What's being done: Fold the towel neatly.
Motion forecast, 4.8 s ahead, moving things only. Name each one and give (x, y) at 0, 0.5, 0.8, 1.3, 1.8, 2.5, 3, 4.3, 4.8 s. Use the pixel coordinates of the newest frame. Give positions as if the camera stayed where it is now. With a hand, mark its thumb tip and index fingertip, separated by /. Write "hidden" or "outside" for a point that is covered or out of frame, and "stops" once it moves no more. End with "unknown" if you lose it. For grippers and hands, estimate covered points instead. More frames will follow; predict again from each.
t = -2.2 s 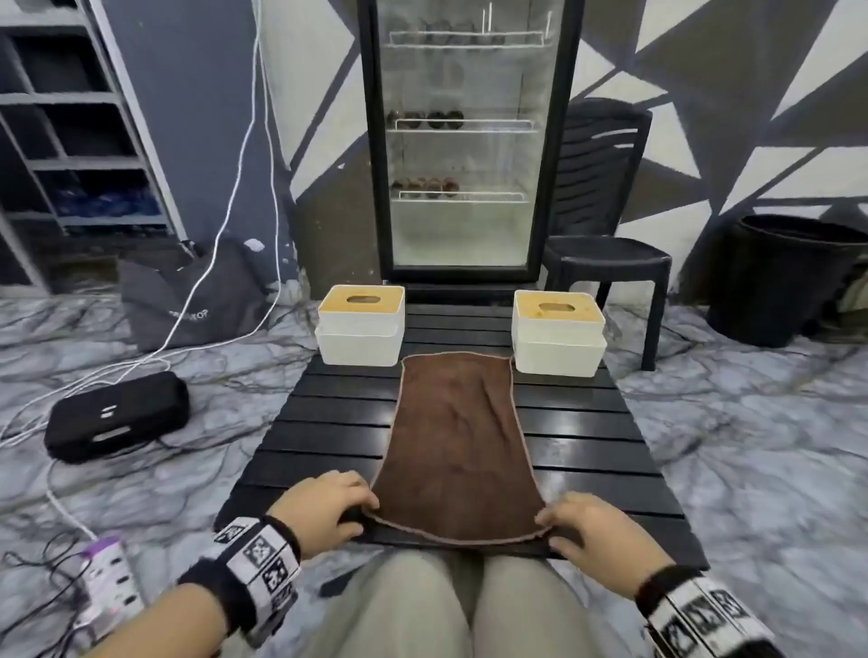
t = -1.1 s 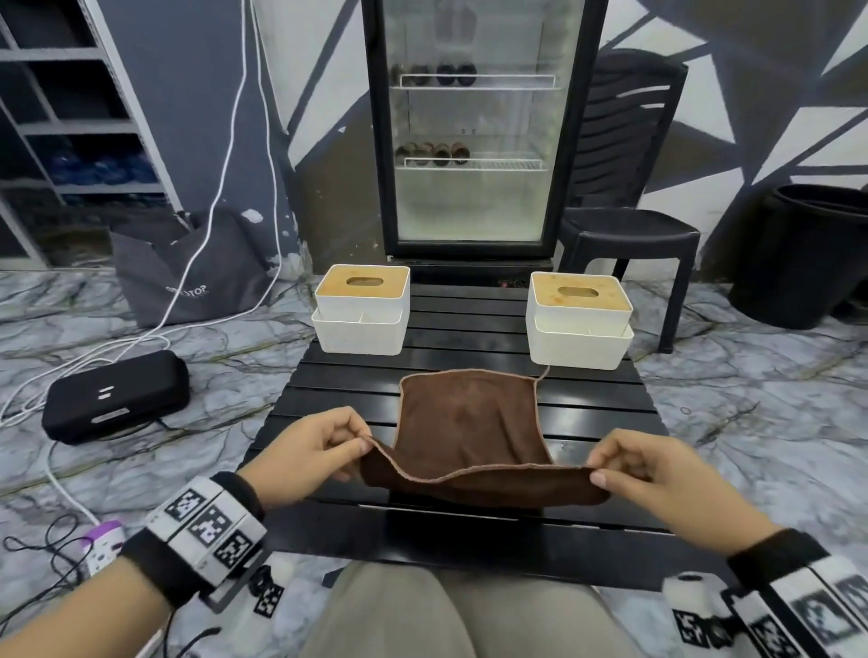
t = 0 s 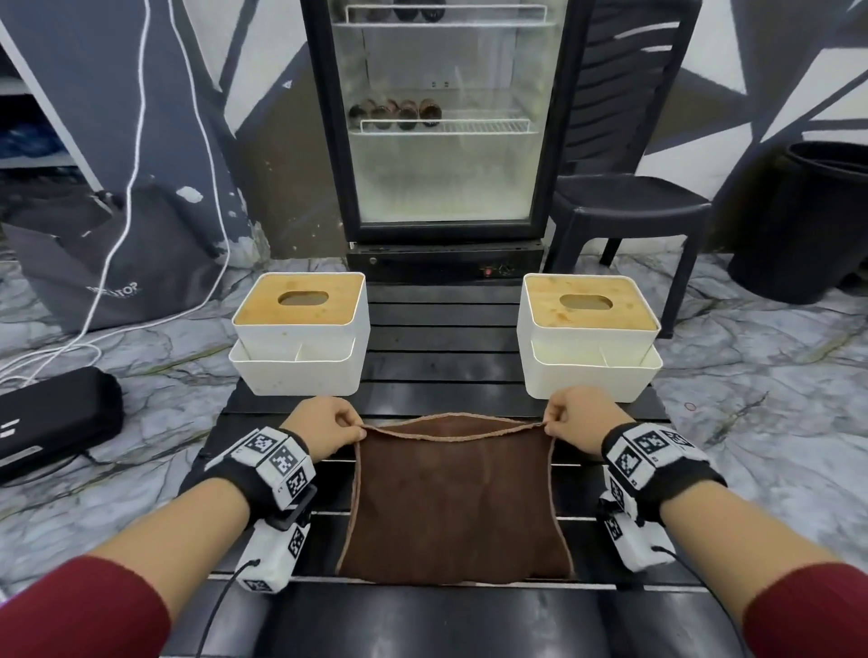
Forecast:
brown towel: (456, 499) (456, 500) (452, 507) (456, 522) (457, 548) (459, 523) (457, 520) (502, 520) (500, 521)
left hand: (363, 432)/(359, 433) (360, 470)/(361, 467) (361, 578)/(364, 543) (337, 559)/(332, 552) (350, 509)/(349, 511) (375, 487)/(373, 474) (379, 490)/(369, 478) (425, 485)/(417, 434) (399, 505)/(388, 446)
right hand: (548, 424)/(548, 428) (543, 484)/(544, 477) (536, 589)/(530, 549) (578, 583)/(567, 579) (573, 526)/(569, 532) (560, 487)/(552, 485) (578, 570)/(581, 485) (546, 508)/(561, 485) (540, 487)/(559, 492)

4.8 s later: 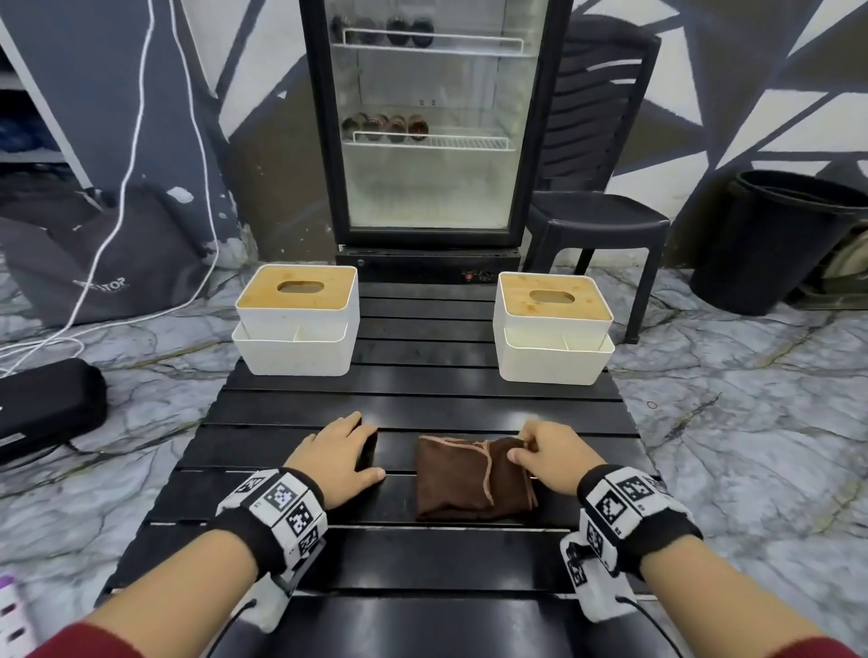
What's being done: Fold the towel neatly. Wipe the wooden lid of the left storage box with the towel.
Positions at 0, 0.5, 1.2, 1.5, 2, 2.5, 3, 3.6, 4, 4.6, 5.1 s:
brown towel: (473, 478) (438, 480) (442, 475) (446, 483) (442, 481) (573, 479) hidden hidden hidden (597, 480) (597, 480)
white storage box with wooden lid: (297, 320) (297, 320) (297, 320) (297, 320) (297, 320) (297, 320) (297, 320) (297, 320) (304, 326) (401, 419) (458, 468)
left hand: (385, 466)/(375, 418) (385, 466)/(376, 419) (384, 467)/(377, 419) (386, 470)/(378, 418) (399, 516)/(379, 426) (399, 516)/(379, 426) (353, 420)/(335, 356) (277, 351)/(253, 296) (280, 354)/(265, 299) (356, 465)/(354, 385) (405, 527)/(406, 437)
right hand: (508, 449)/(524, 451) (437, 453)/(443, 441) (448, 482)/(435, 453) (451, 477)/(447, 441) (433, 508)/(420, 445) (559, 495)/(554, 439) (420, 406)/(417, 357) (317, 356)/(336, 297) (332, 355)/(340, 302) (437, 475)/(445, 397) (507, 540)/(512, 448)

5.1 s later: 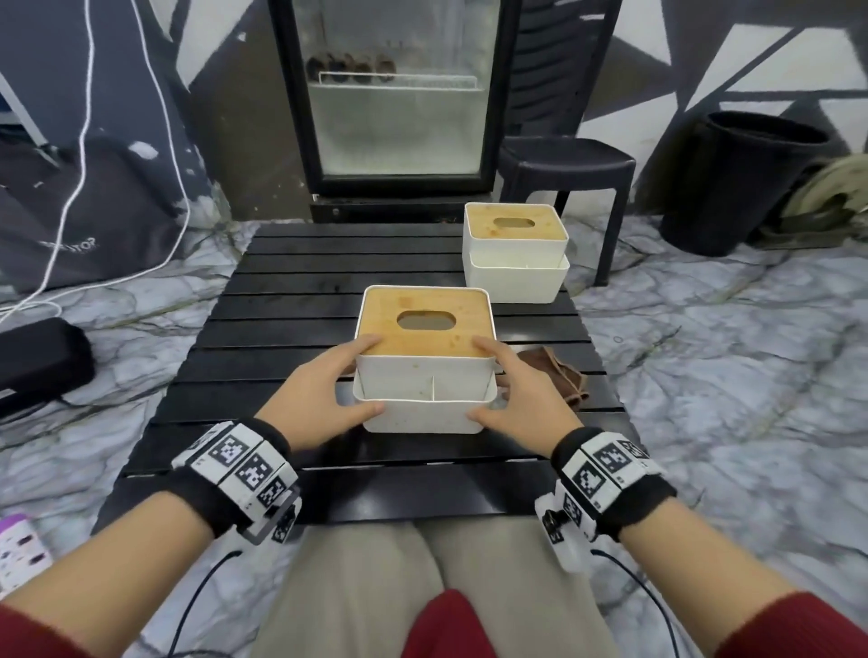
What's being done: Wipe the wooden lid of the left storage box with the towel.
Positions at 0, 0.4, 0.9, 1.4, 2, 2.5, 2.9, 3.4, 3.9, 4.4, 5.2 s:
brown towel: (552, 374) (543, 375) (532, 375) (526, 366) (428, 352) (435, 312) (434, 310) (431, 332) (435, 308) (437, 330) (421, 357)
white storage box with wooden lid: (426, 360) (427, 358) (428, 360) (410, 369) (392, 372) (394, 371) (393, 370) (393, 370) (393, 371) (379, 363) (396, 356)
left hand: (381, 407)/(378, 335) (392, 350)/(372, 301) (408, 308)/(364, 282) (385, 317)/(350, 286) (366, 318)/(335, 289) (366, 318)/(339, 288) (366, 318)/(336, 288) (366, 319)/(338, 286) (367, 320)/(335, 287) (397, 333)/(327, 293) (395, 323)/(381, 286)
right hand: (468, 413)/(472, 339) (497, 370)/(488, 333) (515, 384)/(524, 347) (526, 370)/(513, 340) (418, 366)/(407, 341) (432, 314)/(419, 300) (436, 316)/(420, 300) (429, 344)/(413, 322) (432, 314)/(416, 295) (430, 333)/(423, 314) (413, 366)/(400, 347)

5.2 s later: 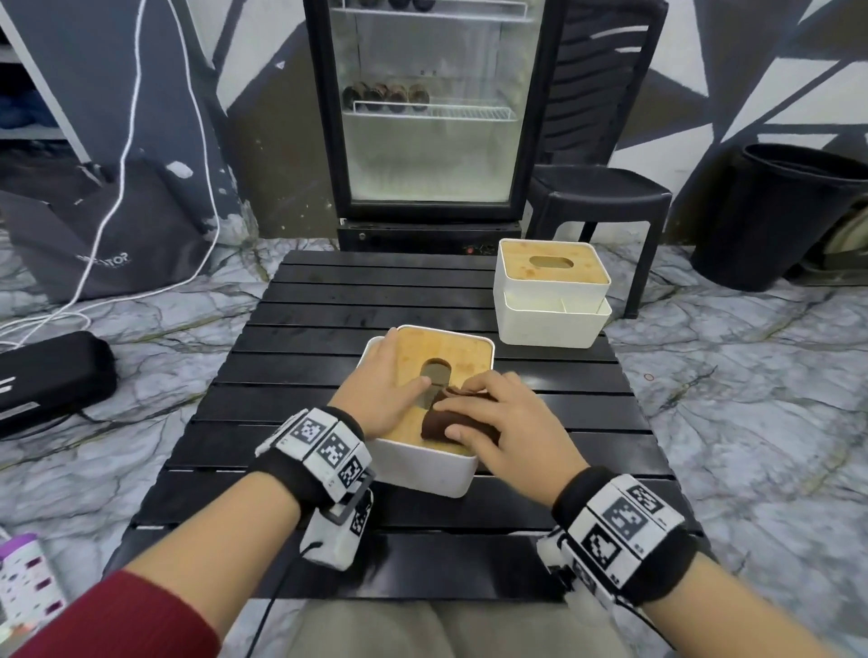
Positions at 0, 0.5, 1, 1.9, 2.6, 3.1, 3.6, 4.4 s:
brown towel: (457, 419) (471, 350) (460, 383) (471, 355) (473, 367) (473, 414) stops
left hand: (427, 374)/(412, 331) (428, 372)/(412, 331) (427, 371)/(413, 330) (427, 373)/(414, 333) (423, 397)/(375, 352) (399, 383)/(342, 341) (409, 378)/(388, 336) (408, 377)/(387, 337)
right hand: (448, 429)/(433, 406) (465, 358)/(456, 341) (455, 390)/(440, 368) (467, 362)/(456, 342) (467, 368)/(469, 348) (465, 424)/(447, 400) (466, 414)/(448, 393) (468, 421)/(448, 397)

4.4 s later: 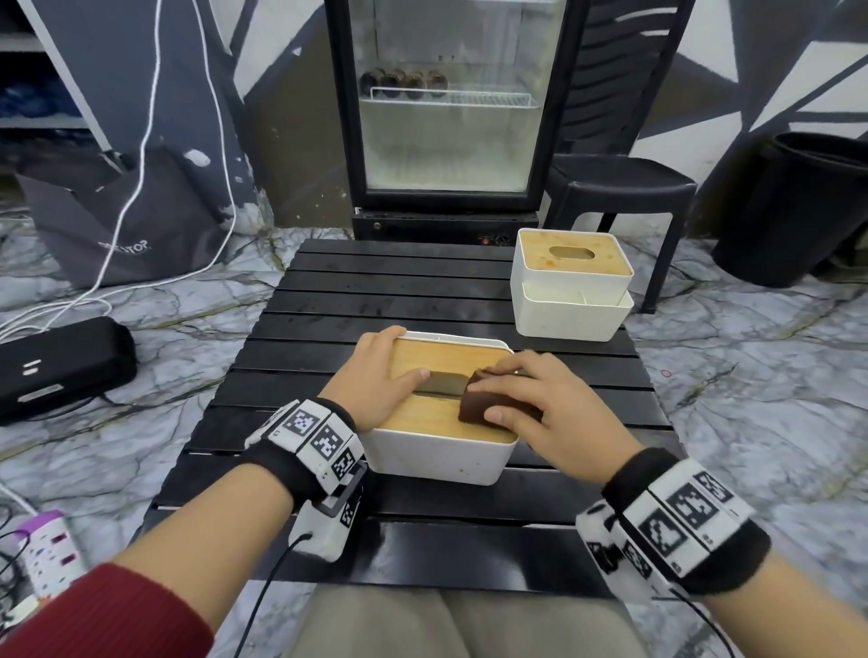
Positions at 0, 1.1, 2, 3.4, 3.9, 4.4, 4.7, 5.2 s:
brown towel: (491, 400) (491, 358) (446, 406) (448, 382) (444, 406) (470, 350) (472, 350) (491, 381)
white storage box with wooden lid: (438, 407) (441, 408) (412, 404) (428, 415) stops
left hand: (425, 366)/(404, 325) (424, 360)/(393, 316) (407, 364)/(362, 329) (418, 364)/(413, 324) (419, 365)/(413, 325) (419, 364)/(409, 323) (415, 361)/(404, 330) (421, 376)/(377, 338)
right hand: (487, 411)/(467, 387) (487, 364)/(472, 343) (441, 419)/(424, 392) (453, 390)/(433, 364) (438, 421)/(424, 395) (464, 357)/(452, 333) (465, 355)/(455, 329) (480, 382)/(473, 357)

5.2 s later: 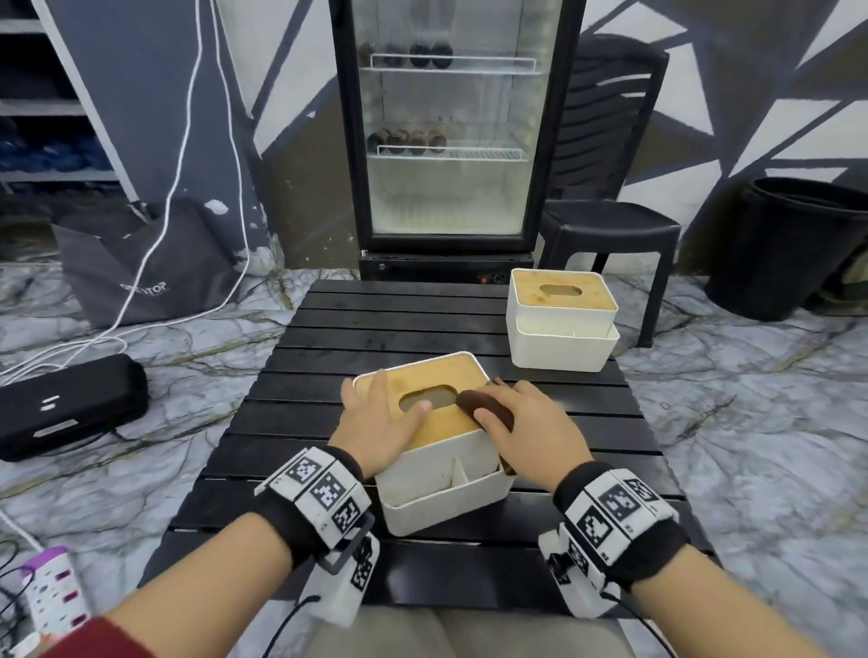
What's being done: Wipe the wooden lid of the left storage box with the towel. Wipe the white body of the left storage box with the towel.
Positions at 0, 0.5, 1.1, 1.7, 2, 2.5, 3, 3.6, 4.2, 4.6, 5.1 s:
brown towel: (486, 406) (534, 421) (552, 472) (551, 471) (554, 462) (493, 406) (483, 378) (505, 341) (453, 407) (445, 410) (471, 361)
white storage box with wooden lid: (431, 441) (432, 431) (437, 430) (430, 426) (423, 414) (424, 388) (431, 387) (440, 390) (422, 388) (422, 386) (439, 389)
left hand: (422, 403)/(382, 369) (419, 386)/(400, 350) (448, 380)/(429, 333) (519, 417)/(495, 371) (491, 390)/(476, 347) (414, 361)/(408, 303) (412, 365)/(417, 306) (423, 380)/(422, 314) (403, 363)/(402, 306) (408, 362)/(404, 305) (428, 380)/(429, 314)
right hand: (475, 406)/(469, 384) (524, 418)/(511, 391) (553, 473)/(535, 448) (545, 483)/(534, 447) (551, 466)/(533, 439) (494, 425)/(473, 395) (485, 395)/(471, 364) (502, 338)/(487, 315) (460, 424)/(440, 394) (445, 428)/(430, 391) (466, 378)/(458, 345)

